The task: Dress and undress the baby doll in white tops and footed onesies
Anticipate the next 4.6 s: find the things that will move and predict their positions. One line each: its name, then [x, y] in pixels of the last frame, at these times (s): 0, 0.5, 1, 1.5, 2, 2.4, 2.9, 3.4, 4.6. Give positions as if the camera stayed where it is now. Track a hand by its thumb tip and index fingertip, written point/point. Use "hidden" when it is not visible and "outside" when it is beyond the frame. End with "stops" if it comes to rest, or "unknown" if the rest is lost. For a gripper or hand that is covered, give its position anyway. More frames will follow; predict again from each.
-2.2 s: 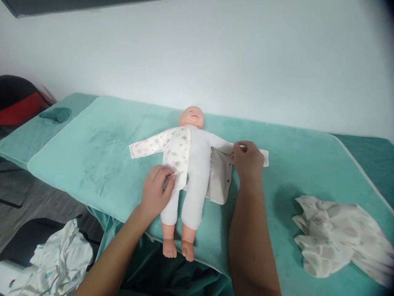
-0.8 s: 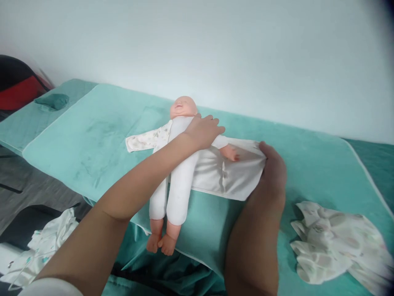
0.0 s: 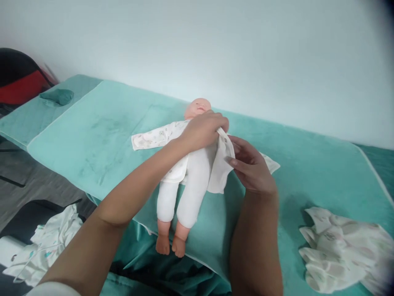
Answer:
baby doll with white cloth body: [189, 162] [188, 162] [188, 162] [188, 162] [191, 162] [190, 152] [187, 146] [180, 158] [180, 158]
white printed baby top: [192, 151] [185, 153] [188, 153] [191, 153] [192, 153] [184, 141] [180, 139] [170, 154] [170, 154]
white printed baby pants: [345, 251] [345, 251] [345, 251] [345, 251] [345, 251] [345, 251] [345, 251] [345, 251] [156, 187]
left hand: [209, 132]/[222, 137] [189, 128]/[199, 131] [197, 127]/[198, 125] [199, 120]/[198, 121] [167, 142]/[168, 143] [179, 143]/[182, 134] [167, 149]/[170, 147] [161, 164]/[163, 161] [132, 195]/[145, 181]
right hand: [226, 159]/[227, 138] [215, 172]/[204, 155] [212, 173]/[201, 156] [214, 179]/[201, 161] [218, 146]/[221, 163] [219, 140]/[213, 152] [215, 144]/[215, 157] [247, 225]/[250, 220] [175, 209]/[173, 196]

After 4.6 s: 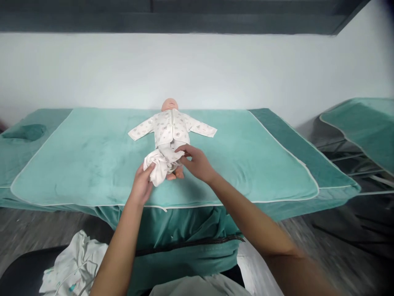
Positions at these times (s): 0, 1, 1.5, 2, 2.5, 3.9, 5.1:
white printed baby pants: [162, 164] [159, 173] [152, 158] [155, 157] [164, 163] [172, 174] [180, 182]
left hand: [154, 161]/[156, 157] [152, 160]/[159, 151] [126, 145]/[131, 123] [127, 131]/[136, 121] [164, 140]/[161, 136] [170, 162]/[174, 158] [184, 168]/[184, 168]
right hand: [181, 157]/[177, 153] [164, 162]/[160, 156] [168, 149]/[169, 150] [165, 119]/[172, 130] unknown

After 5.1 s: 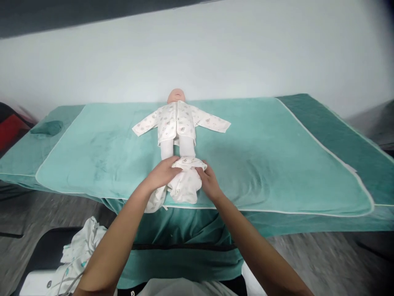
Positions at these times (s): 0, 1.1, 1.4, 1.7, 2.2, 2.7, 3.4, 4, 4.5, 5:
white printed baby pants: [181, 181] [184, 161] [184, 157] [177, 157] [172, 154] [174, 153] [177, 150] [176, 149] [177, 149] [183, 158]
left hand: [182, 168]/[183, 167] [182, 137]/[186, 132] [185, 131]/[188, 127] [181, 140]/[181, 134] [169, 133]/[169, 133] [171, 132]/[172, 136] [174, 130]/[174, 129] [171, 118]/[173, 126] [171, 125]/[170, 129] [170, 149]/[170, 154]
right hand: [195, 164]/[194, 168] [200, 140]/[197, 140] [198, 142]/[196, 143] [199, 143]/[199, 139] [169, 144]/[176, 144] [177, 136]/[178, 135] [178, 130]/[179, 130] [173, 135]/[173, 135] [174, 141]/[172, 138] [177, 143]/[173, 142]

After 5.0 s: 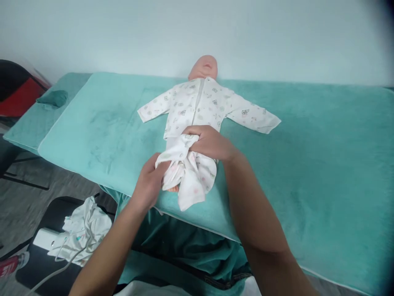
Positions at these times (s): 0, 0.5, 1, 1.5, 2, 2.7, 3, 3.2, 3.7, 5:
white printed baby pants: [188, 170] [182, 183] [181, 180] [178, 173] [174, 172] [171, 171] [173, 170] [173, 172] [174, 165] [176, 161]
left hand: [170, 156]/[171, 162] [163, 189]/[160, 190] [162, 177]/[161, 177] [158, 143]/[157, 142] unknown
right hand: [185, 147]/[179, 143] [186, 162]/[182, 163] [181, 158]/[180, 158] [170, 165]/[175, 158] [170, 166]/[167, 153] [174, 160]/[169, 152] [175, 157]/[170, 154] [179, 153]/[172, 150] [180, 145]/[184, 143] [184, 136]/[183, 134]

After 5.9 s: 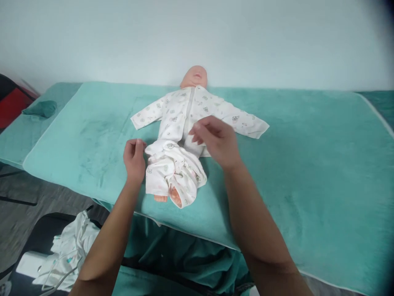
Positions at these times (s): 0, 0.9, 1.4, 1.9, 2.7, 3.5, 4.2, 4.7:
white printed baby top: [188, 113] [192, 121] [193, 116] stops
white printed baby pants: [174, 171] [174, 171] [175, 176] [177, 165] [187, 162] [186, 164] [188, 163] [188, 160]
left hand: [142, 140]/[145, 146] [143, 136]/[138, 135] [159, 160]/[157, 156] [163, 139]/[157, 139] [171, 125]/[171, 125] [173, 128]/[166, 127] [168, 124]/[168, 120] [170, 107]/[167, 110]
right hand: [192, 127]/[192, 134] [257, 128]/[264, 138] [193, 163]/[198, 165] [203, 144]/[207, 146] [211, 119]/[216, 125] [208, 123]/[213, 113] [211, 118]/[214, 113] [213, 107]/[213, 110]

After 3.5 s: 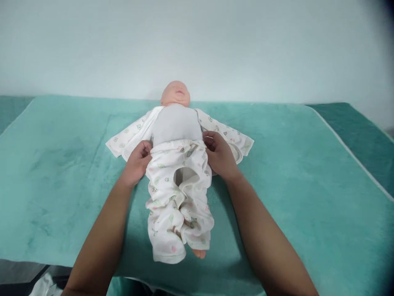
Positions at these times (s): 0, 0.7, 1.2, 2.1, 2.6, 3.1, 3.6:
white printed baby pants: [180, 197] [182, 198] [181, 190] [180, 188] [181, 182] stops
left hand: [159, 155]/[151, 154] [153, 153]/[153, 148] [153, 131]/[150, 134] [156, 131]/[155, 129] [154, 120]/[152, 121] [153, 122]/[158, 121] [159, 143]/[162, 143]
right hand: [198, 147]/[201, 135] [201, 143]/[202, 135] [201, 129]/[200, 132] [192, 126]/[196, 129] [195, 116]/[201, 121] [193, 115]/[194, 117] [197, 117]/[202, 123]

